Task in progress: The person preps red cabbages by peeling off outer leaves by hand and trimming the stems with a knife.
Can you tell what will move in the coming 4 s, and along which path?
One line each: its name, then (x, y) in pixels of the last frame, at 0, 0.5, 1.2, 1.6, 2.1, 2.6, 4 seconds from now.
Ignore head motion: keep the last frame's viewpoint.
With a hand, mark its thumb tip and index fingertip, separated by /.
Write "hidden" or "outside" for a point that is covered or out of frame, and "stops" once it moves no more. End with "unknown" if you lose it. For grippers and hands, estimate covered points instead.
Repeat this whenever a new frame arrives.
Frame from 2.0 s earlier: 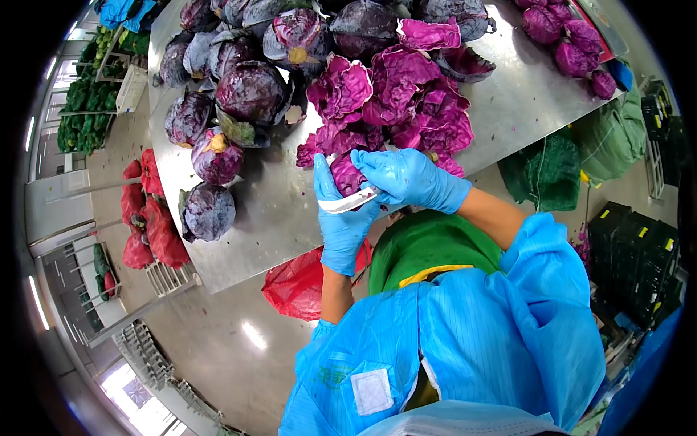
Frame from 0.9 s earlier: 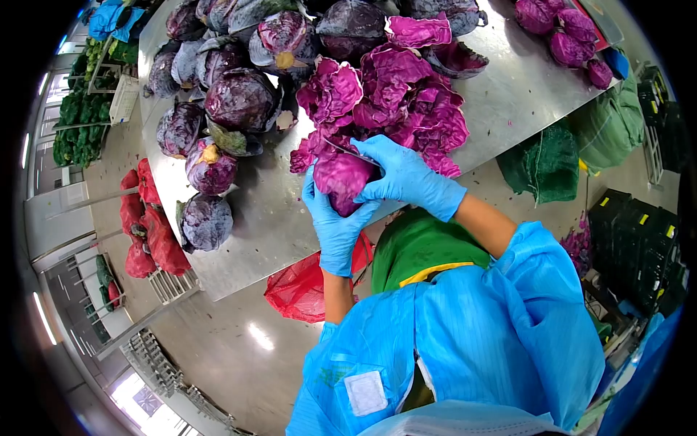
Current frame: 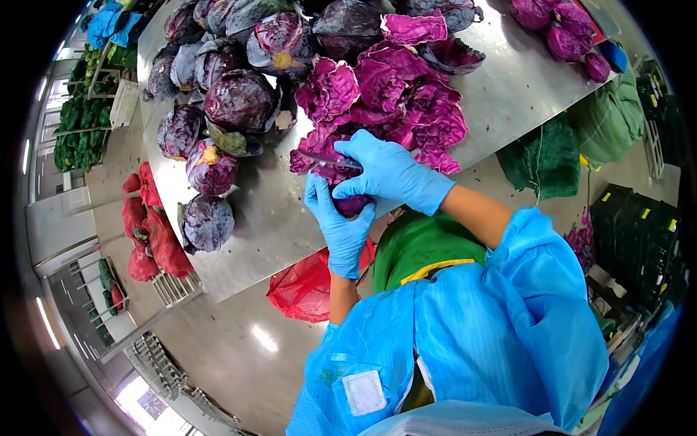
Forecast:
curved knife with wooden handle: (351, 165) (381, 121) (350, 199) (357, 199) (366, 198) hidden (371, 180)
left hand: (370, 204)/(319, 170) (364, 210)/(313, 180) (372, 212)/(321, 178) (358, 213)/(311, 181) (371, 207)/(320, 180) (365, 214)/(312, 193) (371, 206)/(335, 174)
right hand: (340, 196)/(341, 142) (391, 121)/(390, 104) (348, 199)/(334, 178) (396, 132)/(396, 120) (370, 196)/(349, 170) (357, 197)/(367, 145) (379, 191)/(354, 158)

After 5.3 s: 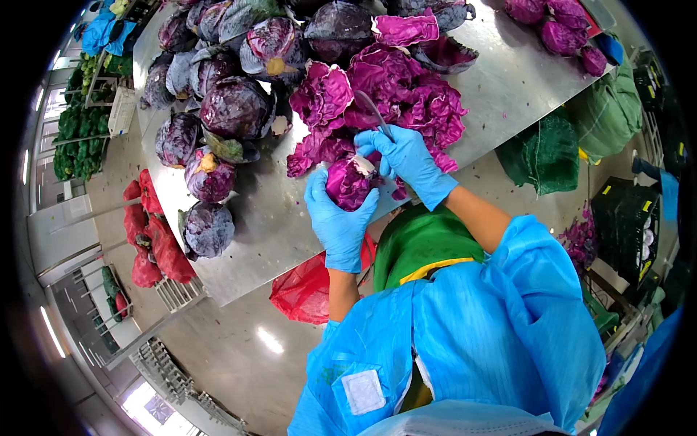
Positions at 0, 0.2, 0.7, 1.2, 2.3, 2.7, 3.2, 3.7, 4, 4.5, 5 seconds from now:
peeled red cabbage head: (351, 183) (354, 185) (359, 186) (337, 204) (348, 212) (376, 227) (373, 234) (378, 239) (369, 241) (360, 222) (361, 196)
curved knife with wooden handle: (384, 129) (365, 149) (363, 154) (409, 200) (361, 136) (351, 194) (383, 161) (376, 170) (371, 175) (369, 162) (391, 150)
left hand: (376, 193)/(323, 171) (377, 193)/(326, 172) (380, 194)/(328, 174) (352, 207)/(312, 194) (366, 220)/(322, 195) (357, 226)/(357, 189) (350, 224)/(370, 202) (350, 227)/(373, 205) (329, 221)/(381, 200) (354, 199)/(394, 197) (314, 201)/(347, 186)
right hand: (363, 146)/(361, 139) (348, 173)/(362, 150) (366, 174)/(354, 154) (406, 213)/(398, 202) (370, 155)/(368, 141) (379, 230)/(345, 193) (383, 198)/(371, 186) (366, 205)/(372, 202) (368, 209)/(348, 189) (355, 179)/(362, 190) (371, 170)/(368, 171)

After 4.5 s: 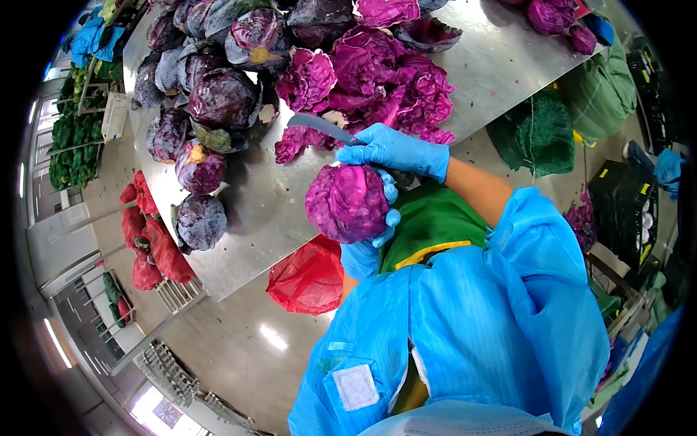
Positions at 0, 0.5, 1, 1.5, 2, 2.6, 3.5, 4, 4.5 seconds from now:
peeled red cabbage head: (347, 202) (348, 177) (329, 184) (343, 177) (346, 176) (356, 162) (352, 162) (319, 171) (323, 177)
curved knife with wooden handle: (354, 141) (376, 127) (393, 121) (375, 152) (378, 151) (396, 144) (391, 140) (403, 124) (385, 155)
left hand: (341, 180)/(381, 174) (301, 183)/(335, 169) (311, 187)/(347, 158) (321, 191)/(315, 157) (329, 180)/(311, 155) (346, 181)/(318, 145) (306, 179)/(309, 151) (356, 174)/(324, 147) (317, 179)/(291, 166)
right hand: (339, 157)/(349, 169) (356, 148)/(354, 151) (377, 125)/(368, 137) (360, 161)/(361, 173) (357, 185)/(348, 142) (376, 184)/(372, 135) (362, 172)/(370, 137) (389, 125)/(371, 128) (389, 164)/(373, 160)

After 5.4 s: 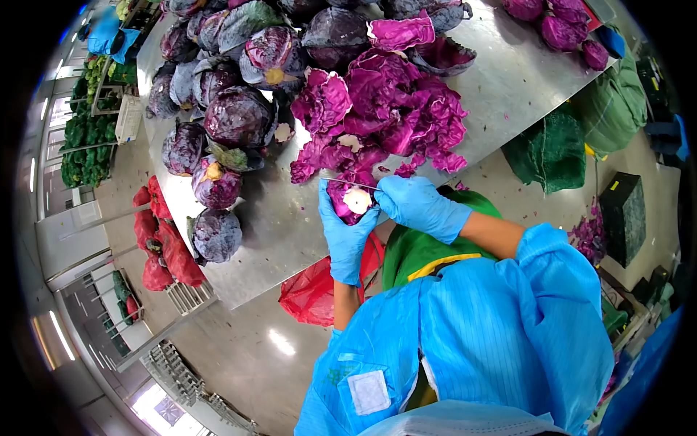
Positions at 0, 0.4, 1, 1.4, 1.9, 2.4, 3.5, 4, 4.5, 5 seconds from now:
curved knife with wooden handle: (372, 189) (369, 189) (365, 182) (369, 159) (376, 198) (374, 132) hidden (359, 187) (352, 161) (367, 183)
left hand: (377, 207)/(324, 181) (374, 208)/(323, 182) (376, 203)/(320, 184) (383, 208)/(322, 184) (371, 219)/(329, 189) (374, 219)/(323, 182) (362, 199)/(324, 179) (360, 212)/(328, 180) (370, 214)/(322, 187) (354, 216)/(325, 184)
right hand: (376, 200)/(385, 195) (373, 198)/(382, 194) (380, 185)/(383, 180) (369, 171)/(379, 163) (361, 206)/(347, 186) (370, 168)/(364, 143) (370, 176)/(354, 152) (364, 193)/(334, 167) (344, 172)/(341, 166) (369, 215)/(351, 172)

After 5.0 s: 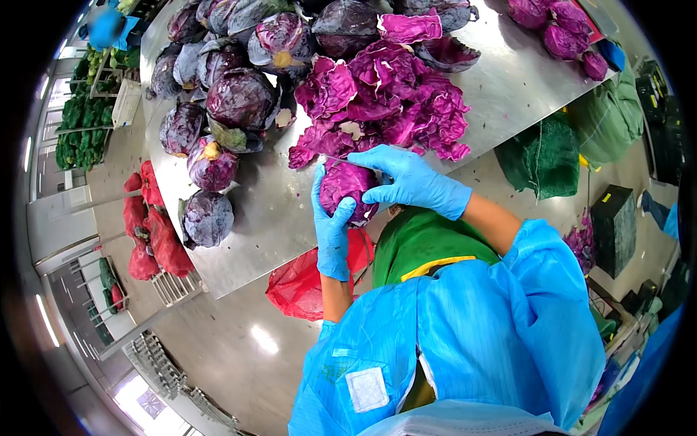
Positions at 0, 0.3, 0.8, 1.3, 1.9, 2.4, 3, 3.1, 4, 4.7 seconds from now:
peeled red cabbage head: (347, 192) (354, 193) (347, 188) (356, 177) (366, 181) (361, 186) (350, 189) (349, 190) (354, 191) (331, 180)
curved knife with wooden handle: (368, 168) (371, 188) (421, 113) hidden hidden (359, 154) (362, 162) (368, 176) (344, 181) (359, 171)
left hand: (353, 199)/(324, 168) (360, 199)/(331, 169) (354, 202)/(316, 168) (386, 196)/(324, 159) (390, 196)/(335, 156) (388, 200)/(328, 164) (366, 203)/(320, 169) (367, 203)/(321, 169) (377, 209)/(339, 160) (347, 194)/(312, 156)
right hand: (368, 200)/(353, 156) (374, 188)/(359, 160) (396, 133)/(399, 122) (366, 181)/(363, 147) (359, 169)/(361, 150) (363, 164)/(369, 157) (366, 182)/(352, 150) (359, 190)/(348, 159) (355, 180)/(354, 169) (352, 185)/(350, 150)

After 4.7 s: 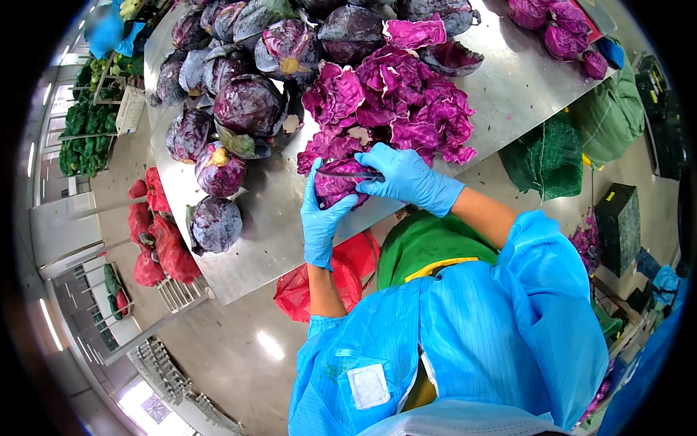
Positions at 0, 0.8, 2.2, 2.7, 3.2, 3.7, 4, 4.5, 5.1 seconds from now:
peeled red cabbage head: (341, 184) (353, 191) (355, 182) (344, 193) (346, 195) (354, 206) (353, 205) (333, 249) (350, 204)
curved knife with wooden handle: (368, 175) (360, 185) (375, 159) (398, 124) (361, 144) (381, 206) (374, 200) (365, 123) (328, 125)
left hand: (357, 199)/(321, 162) (371, 209)/(338, 164) (379, 197)/(324, 170) (363, 199)/(321, 187) (368, 207)/(314, 178) (376, 213)/(320, 192) (374, 213)/(322, 192) (359, 271)/(302, 218) (351, 242)/(310, 193)
right hand: (362, 189)/(359, 155) (359, 206)/(343, 164) (363, 179)/(370, 156) (376, 131)/(377, 139) (343, 161)/(348, 159) (392, 213)/(388, 198) (385, 201)/(384, 195) (375, 130)/(368, 101) (363, 246)/(344, 150)

